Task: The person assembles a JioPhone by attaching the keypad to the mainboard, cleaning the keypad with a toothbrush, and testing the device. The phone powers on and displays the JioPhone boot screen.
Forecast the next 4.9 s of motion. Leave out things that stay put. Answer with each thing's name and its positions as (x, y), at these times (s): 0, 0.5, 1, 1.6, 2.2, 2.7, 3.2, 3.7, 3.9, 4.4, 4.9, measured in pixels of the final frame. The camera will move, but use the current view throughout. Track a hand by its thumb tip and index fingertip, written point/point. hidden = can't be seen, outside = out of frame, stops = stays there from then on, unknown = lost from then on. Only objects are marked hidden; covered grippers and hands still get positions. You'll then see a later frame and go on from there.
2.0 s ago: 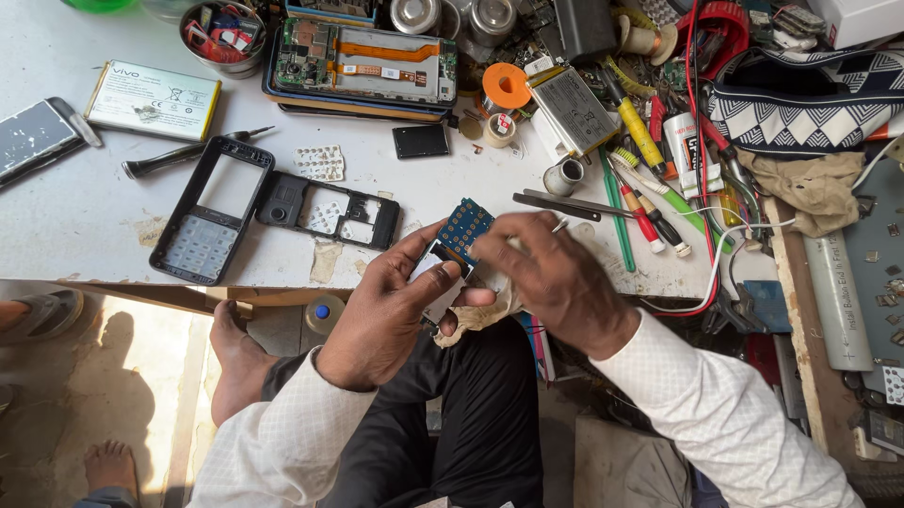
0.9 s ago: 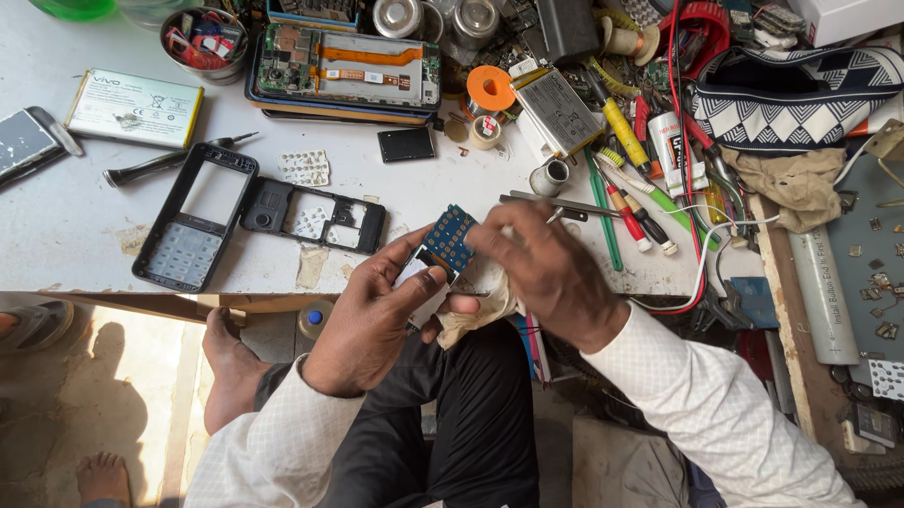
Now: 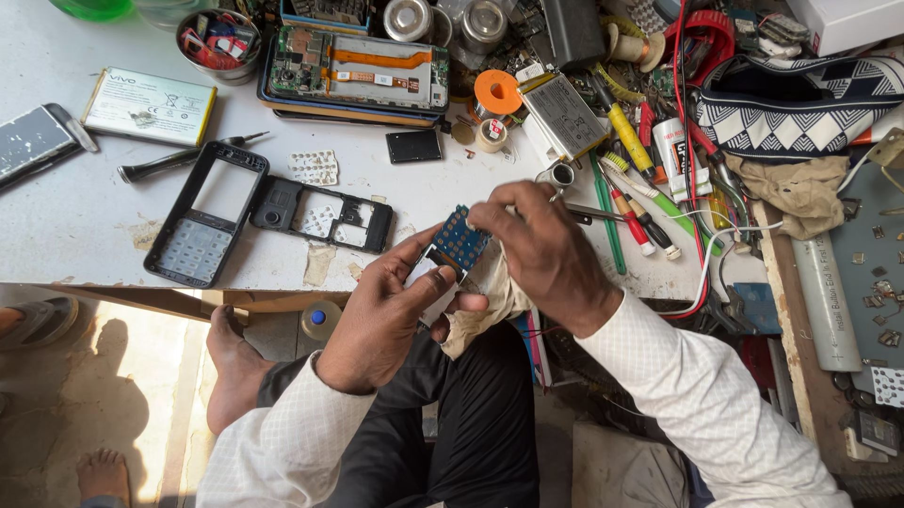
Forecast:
beige wiping rag: (484, 308) (482, 309) (479, 309) (477, 312) (476, 314) (471, 319) stops
right hand: (495, 234)/(471, 218) (502, 235)/(474, 219) (466, 251)/(467, 214) (472, 260)/(456, 221) (457, 277)/(456, 229) (476, 275)/(460, 241) (471, 276)/(458, 237) (461, 283)/(454, 247) (461, 278)/(450, 233) (476, 267)/(458, 241) (489, 276)/(471, 251)

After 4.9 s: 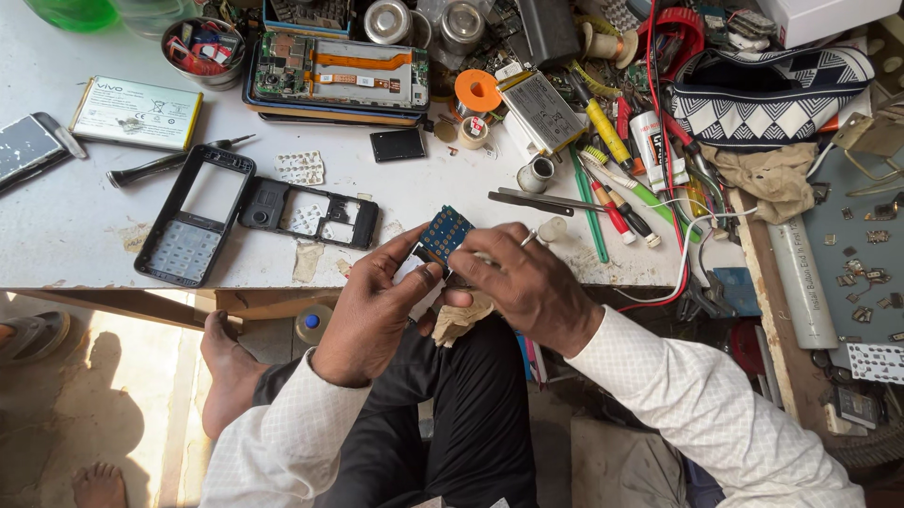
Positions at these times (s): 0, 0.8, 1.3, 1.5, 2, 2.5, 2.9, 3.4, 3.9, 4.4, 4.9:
blue phone mainboard with screen: (435, 253) (435, 247) (431, 233) (430, 230) (434, 223) (437, 227) (437, 237) (433, 317) (402, 377) (404, 368) (414, 368)
white keypad dome sheet: (417, 285) (412, 284) (408, 269) (406, 264) (414, 260) (414, 263) (411, 272) (390, 329) (363, 380) (367, 371) (377, 373)
beige wiping rag: (462, 315) (500, 299) (482, 341) (490, 349) (717, 166) (698, 147) stops
left hand: (437, 267)/(446, 227) (420, 265)/(442, 216) (416, 245)/(441, 198) (415, 243)/(441, 192) (418, 236)/(437, 189) (422, 238)/(445, 193) (425, 245)/(454, 207) (413, 329)/(455, 292) (383, 380)/(407, 362) (388, 370)/(410, 351) (408, 374)/(418, 353)
right hand: (478, 271)/(459, 247) (562, 266)/(558, 260) (507, 383)/(508, 345) (522, 369)/(523, 358) (796, 143)/(790, 161) (540, 229)/(543, 150) (481, 240)/(460, 177) (483, 341)/(470, 271) (444, 405)/(441, 348) (443, 395)/(442, 338) (432, 354)/(440, 349)

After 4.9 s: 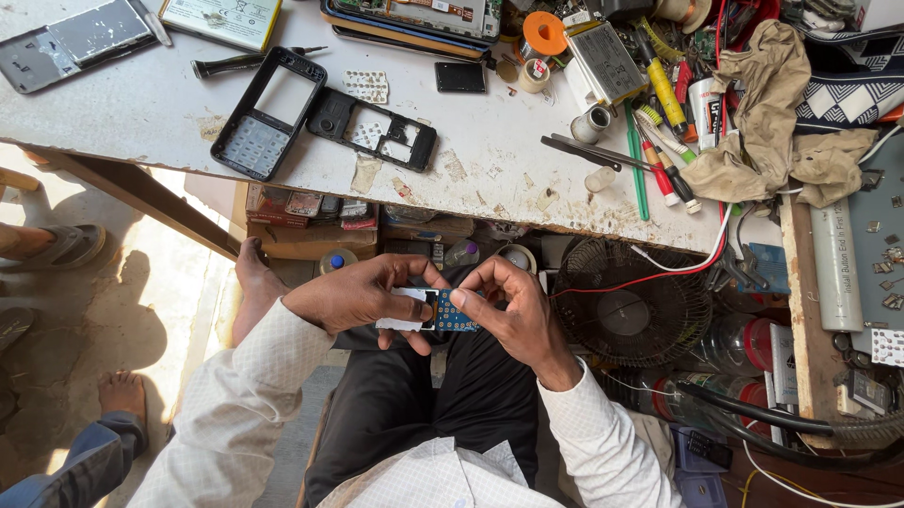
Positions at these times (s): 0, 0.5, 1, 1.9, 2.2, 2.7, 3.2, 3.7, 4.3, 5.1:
blue phone mainboard with screen: (436, 309) (439, 307) (441, 303) (485, 247) (525, 171) (511, 172) (502, 168) stops
white keypad dome sheet: (401, 309) (405, 308) (406, 304) (449, 242) (503, 152) (488, 157) (483, 161) (482, 167) (528, 189) (499, 223)
left hand: (432, 313)/(441, 297) (427, 308)/(448, 295) (427, 304)/(446, 291) (437, 225)/(465, 222) (336, 198)/(325, 176) (374, 212)/(347, 159) (535, 257)/(519, 197) (529, 250)/(520, 197) (499, 266)/(496, 223) (473, 236)/(477, 234)
right hand: (456, 297)/(463, 295) (505, 287)/(490, 260) (487, 312)/(477, 280) (497, 282)/(514, 211) (531, 209)/(567, 148) (509, 215)/(552, 151) (490, 148)/(501, 128) (484, 148)/(497, 142) (528, 222)/(540, 210) (537, 235)/(560, 207)

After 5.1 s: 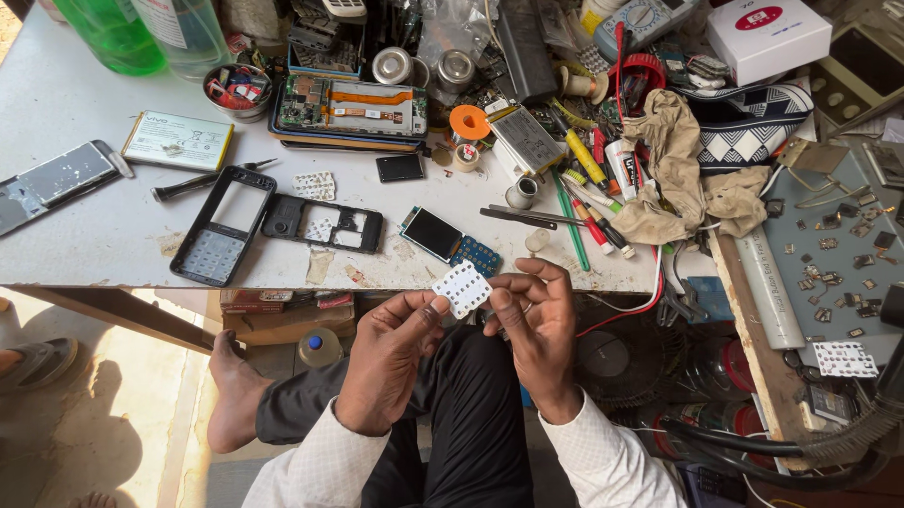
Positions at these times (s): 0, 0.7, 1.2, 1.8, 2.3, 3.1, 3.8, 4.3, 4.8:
white keypad dome sheet: (462, 288) (435, 277) (429, 273) (437, 257) (429, 276) (439, 292) (430, 294) (422, 294) (425, 285)
green and white toothbrush: (596, 196) (596, 196) (619, 203) (499, 274) (467, 313) (456, 272) (485, 249) (495, 254) (494, 276)
left hand: (438, 304)/(443, 302) (408, 289)/(412, 284) (404, 287)/(405, 280) (415, 270)/(410, 276) (403, 287)/(400, 292) (410, 295)/(403, 299) (401, 298)/(392, 302) (394, 296)/(385, 300) (395, 291)/(387, 297)
right hand: (499, 295)/(516, 265) (606, 192)/(616, 182) (617, 188)/(621, 185) (521, 296)/(517, 280) (475, 317)/(481, 303) (482, 266)/(478, 252) (505, 251)/(499, 241) (516, 251)/(511, 246) (507, 269)/(506, 264)

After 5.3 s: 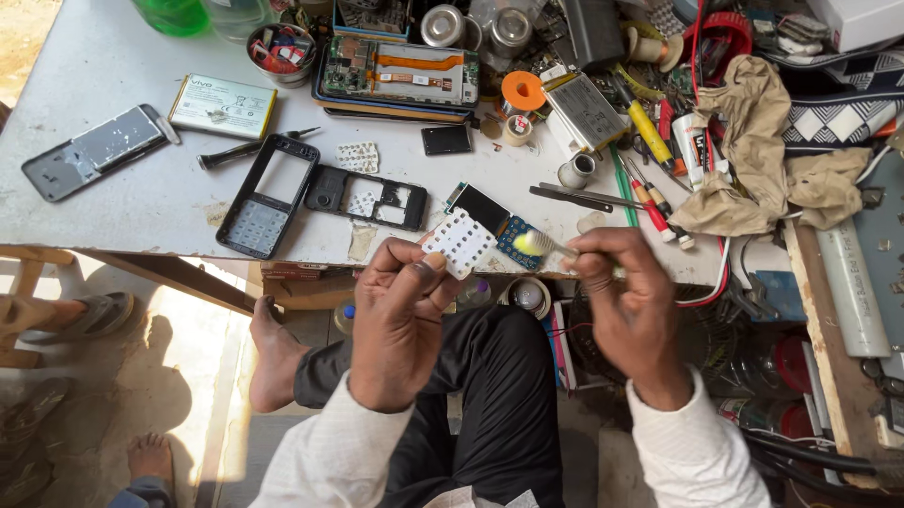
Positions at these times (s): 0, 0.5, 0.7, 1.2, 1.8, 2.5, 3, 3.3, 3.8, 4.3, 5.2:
white keypad dome sheet: (459, 243) (485, 255) (482, 279) (457, 250) (463, 249) (473, 251) (485, 254) (503, 271) (523, 307) (588, 266) (536, 189)
green and white toothbrush: (572, 253) (566, 224) (532, 242) (537, 274) (544, 230) (546, 268) (680, 125) (677, 139) stops
left hand: (429, 261)/(422, 260) (476, 305)/(458, 253) (468, 278)/(473, 274) (431, 255)/(428, 256) (442, 253)/(437, 260) (448, 250)/(441, 257) (462, 254)/(466, 254) (476, 268)/(483, 271) (498, 297)/(505, 288) (450, 283)/(451, 278) (449, 301)/(408, 243)
right hand: (580, 256)/(575, 243) (511, 269)/(529, 208) (508, 291)/(520, 231) (531, 280)/(547, 236) (534, 243)/(550, 232) (554, 277)/(564, 268) (690, 141)/(698, 99) (570, 268)/(575, 250) (540, 305)/(545, 313) (610, 270)/(619, 262) (511, 264)/(549, 181)

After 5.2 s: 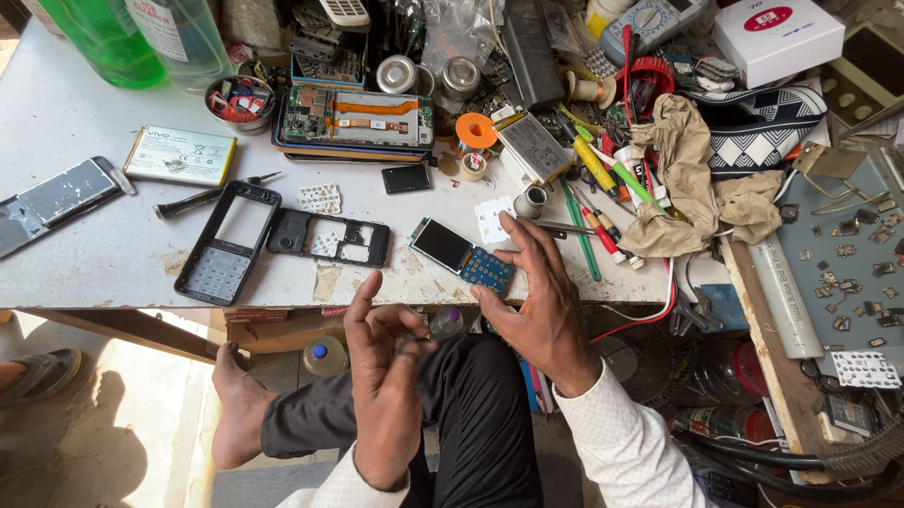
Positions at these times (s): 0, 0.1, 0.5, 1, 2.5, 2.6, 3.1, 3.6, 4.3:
white keypad dome sheet: (496, 220) (501, 217) (500, 235) (498, 269) (464, 282) stops
left hand: (418, 335)/(374, 279) (424, 332)/(376, 276) (448, 290)/(395, 223) (440, 292)/(414, 205) (430, 312)/(424, 198) (431, 313)/(424, 199) (428, 313)/(421, 206) (443, 302)/(424, 203) (444, 305)/(411, 194)
right hand: (478, 293)/(507, 213) (478, 287)/(516, 211) (466, 302)/(517, 232) (511, 270)/(519, 233) (478, 276)/(489, 224) (478, 276)/(487, 224) (474, 277)/(484, 230) (476, 278)/(487, 234) (470, 283)/(490, 238)

